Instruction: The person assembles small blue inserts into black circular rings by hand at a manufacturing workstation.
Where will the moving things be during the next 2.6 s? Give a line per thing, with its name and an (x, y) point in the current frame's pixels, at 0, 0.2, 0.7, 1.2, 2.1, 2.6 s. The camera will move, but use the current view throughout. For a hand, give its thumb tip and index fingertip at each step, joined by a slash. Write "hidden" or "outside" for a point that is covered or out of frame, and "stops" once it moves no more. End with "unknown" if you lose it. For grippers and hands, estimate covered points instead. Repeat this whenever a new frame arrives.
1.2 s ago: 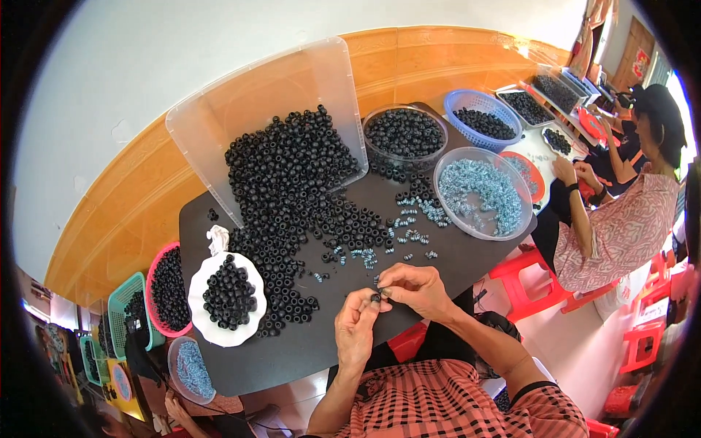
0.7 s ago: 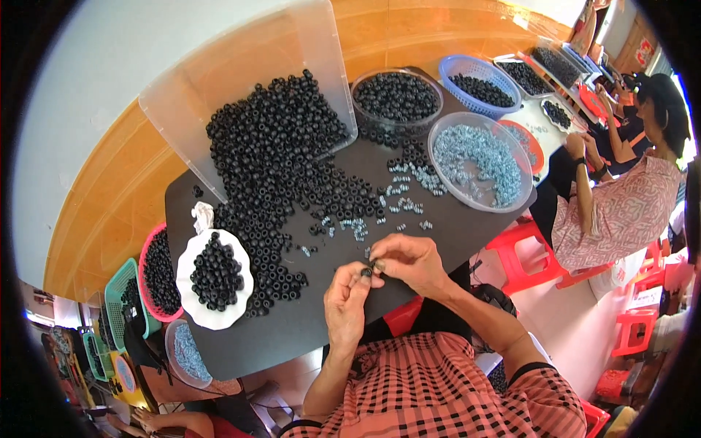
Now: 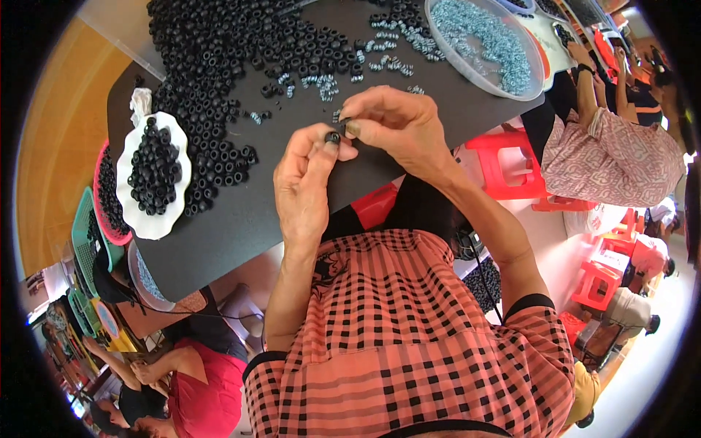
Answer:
small blue insert: (344, 123) (340, 126) (338, 132) stops
left hand: (327, 140)/(338, 132) (326, 139)/(339, 131) (328, 141)/(337, 130) (331, 143)/(337, 133) (324, 146)/(331, 134) (303, 142)/(318, 128)
right hand: (354, 124)/(346, 114) (352, 126)/(343, 116) (351, 134)/(343, 127) (348, 144)/(333, 127) (332, 147)/(326, 129) (335, 143)/(330, 120)

